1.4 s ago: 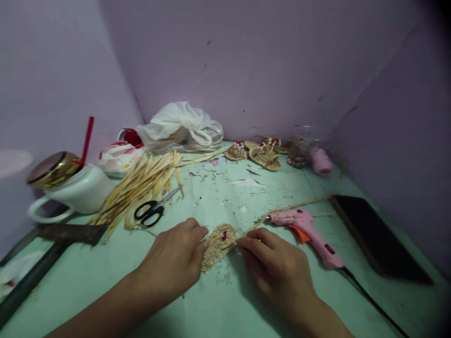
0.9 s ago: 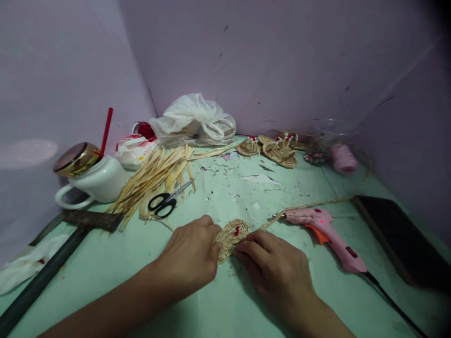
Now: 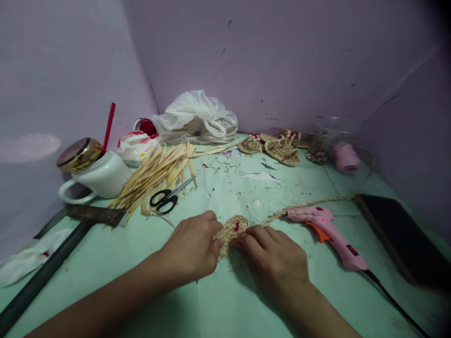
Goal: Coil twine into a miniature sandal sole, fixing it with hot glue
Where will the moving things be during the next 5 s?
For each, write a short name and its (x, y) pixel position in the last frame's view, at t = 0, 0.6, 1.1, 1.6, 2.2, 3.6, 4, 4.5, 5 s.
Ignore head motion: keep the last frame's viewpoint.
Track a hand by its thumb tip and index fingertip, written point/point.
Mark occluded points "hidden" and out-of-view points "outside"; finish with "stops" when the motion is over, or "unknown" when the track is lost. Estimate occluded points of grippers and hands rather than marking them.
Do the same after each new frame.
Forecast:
braided twine strand: (285, 211) (284, 211) (287, 209) (295, 211) (287, 210) (286, 201) (295, 207) (296, 206) (295, 203)
left hand: (219, 241)/(222, 244) (222, 239)/(222, 245) (239, 251)/(225, 234) (223, 234)/(220, 234) (226, 237)/(223, 242) (227, 239)/(226, 237) stops
right hand: (242, 237)/(240, 243) (246, 238)/(241, 244) (260, 234)/(252, 228) (252, 242)/(256, 246) (247, 237)/(253, 245) (257, 235)/(253, 233) (263, 235)/(256, 239) (260, 232)/(255, 235) (259, 231)/(251, 233)

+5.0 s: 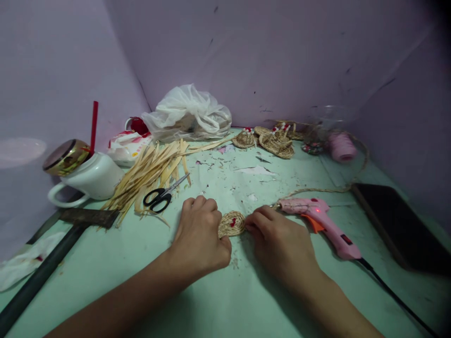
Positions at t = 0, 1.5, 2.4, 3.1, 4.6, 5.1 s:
coiled twine sandal sole: (228, 224) (228, 226) (230, 225) (221, 221) (225, 235) (225, 235)
braided twine strand: (288, 195) (287, 195) (300, 195) (290, 203) (286, 200) (286, 200)
left hand: (222, 235)/(220, 235) (224, 235)/(225, 231) (221, 233)/(224, 228) (213, 227)/(217, 215) (216, 245)/(221, 240) (217, 245)/(221, 241)
right hand: (253, 225)/(245, 228) (240, 235)/(231, 239) (302, 218)/(298, 238) (254, 231)/(249, 238) (247, 239)/(247, 217) (248, 240)/(246, 216)

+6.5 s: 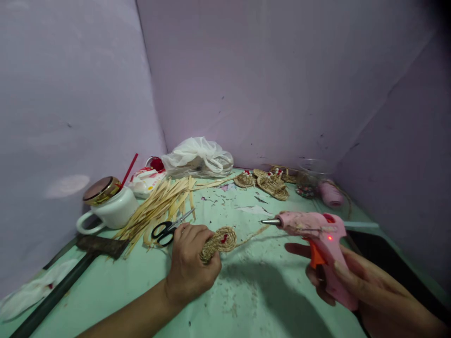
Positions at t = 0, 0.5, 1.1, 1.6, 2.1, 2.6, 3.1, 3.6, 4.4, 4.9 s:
coiled twine sandal sole: (218, 243) (217, 243) (218, 242) (218, 244) (219, 244) (223, 245) (225, 247) (228, 250) (221, 249) (218, 248)
pink hot glue gun: (324, 237) (294, 248) (294, 248) (293, 249) (297, 245) (296, 243) (296, 244) (296, 244) (309, 238) (297, 257)
left hand: (213, 250)/(216, 238) (212, 250)/(216, 238) (213, 249)/(217, 238) (213, 250)/(217, 238) (213, 250)/(218, 238) (214, 250)/(220, 239) (215, 252)/(223, 240) (217, 255)/(226, 242) (213, 253)/(220, 242) (210, 255)/(216, 243)
right hand: (325, 260)/(304, 258) (294, 268)/(284, 252) (295, 268)/(284, 254) (296, 269)/(284, 255) (295, 263)/(288, 269) (297, 264)/(291, 269) (297, 264)/(295, 271) (295, 266)/(293, 271) (309, 262)/(301, 256) unknown

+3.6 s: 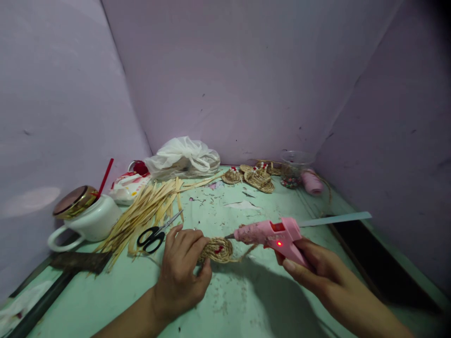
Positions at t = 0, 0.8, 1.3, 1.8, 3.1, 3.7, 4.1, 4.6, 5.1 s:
coiled twine sandal sole: (215, 250) (209, 250) (206, 249) (213, 261) (211, 256) (214, 263) (214, 265) (214, 265) (210, 265)
pink hot glue gun: (279, 236) (290, 228) (280, 248) (271, 266) stops
braided twine strand: (250, 249) (250, 249) (250, 249) (250, 249) (269, 214) (267, 215) (262, 216) (258, 220) (255, 222)
left hand: (205, 256)/(212, 242) (201, 255)/(207, 242) (198, 257)/(204, 243) (205, 267)/(211, 253) (200, 263)/(209, 253) (203, 270)/(214, 259) (203, 271)/(209, 267) (202, 271)/(211, 262) (201, 272)/(208, 267)
right hand: (278, 257)/(278, 261) (290, 251)/(284, 246) unknown

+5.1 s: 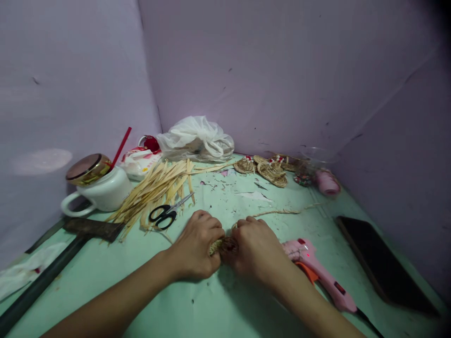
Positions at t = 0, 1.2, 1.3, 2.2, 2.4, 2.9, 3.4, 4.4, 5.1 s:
coiled twine sandal sole: (223, 247) (225, 243) (224, 234) (236, 263) (237, 262) (238, 262) (247, 243) (266, 266) (267, 269)
pink hot glue gun: (307, 257) (314, 237) (311, 232) (300, 213) stops
braided twine strand: (271, 212) (284, 219) stops
left hand: (214, 252)/(221, 248) (214, 246)/(227, 240) (214, 239)/(225, 229) (224, 265)/(237, 257) (224, 267)/(238, 258) (226, 270)/(239, 258) (227, 223)/(227, 223) (279, 289)/(259, 289) (280, 292)/(264, 288)
right hand: (228, 252)/(235, 248) (327, 255)/(317, 250) (325, 248)/(315, 242) (253, 266)/(253, 263) (245, 279)/(245, 256) (245, 274)/(243, 260) (263, 258)/(264, 230) (281, 237)/(267, 244) (273, 233)/(266, 245)

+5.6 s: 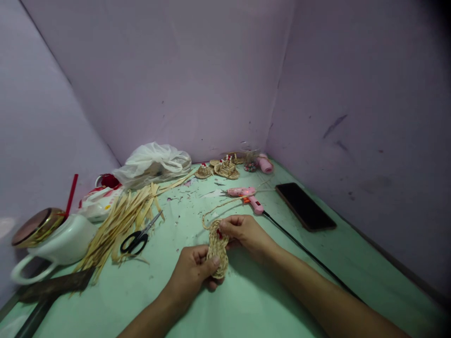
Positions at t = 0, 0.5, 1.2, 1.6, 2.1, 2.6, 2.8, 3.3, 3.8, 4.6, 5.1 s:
coiled twine sandal sole: (218, 250) (218, 250) (200, 229) (191, 228) (178, 222) (175, 218) (174, 219) (187, 223) (187, 223) (189, 223) (191, 225)
pink hot glue gun: (249, 194) (249, 194) (249, 194) (249, 194) (247, 195) (250, 209) (258, 225) (250, 202) (244, 220) stops
left hand: (225, 255)/(222, 267) (226, 256)/(223, 264) (190, 234)/(183, 219) (199, 235)/(199, 238) (182, 227)/(184, 228) (181, 222)/(180, 226) (181, 223)/(181, 227) (188, 229)/(191, 237) (190, 230)/(192, 236) stops
right hand: (217, 223)/(218, 230) (217, 224)/(218, 231) (211, 236)/(215, 231) (205, 254)/(210, 243) (255, 202)/(263, 213) (257, 214)/(257, 217) (274, 238)/(272, 237) (249, 219)/(242, 218) (248, 235)/(236, 227) (246, 234)/(236, 231) (246, 233)/(236, 226)

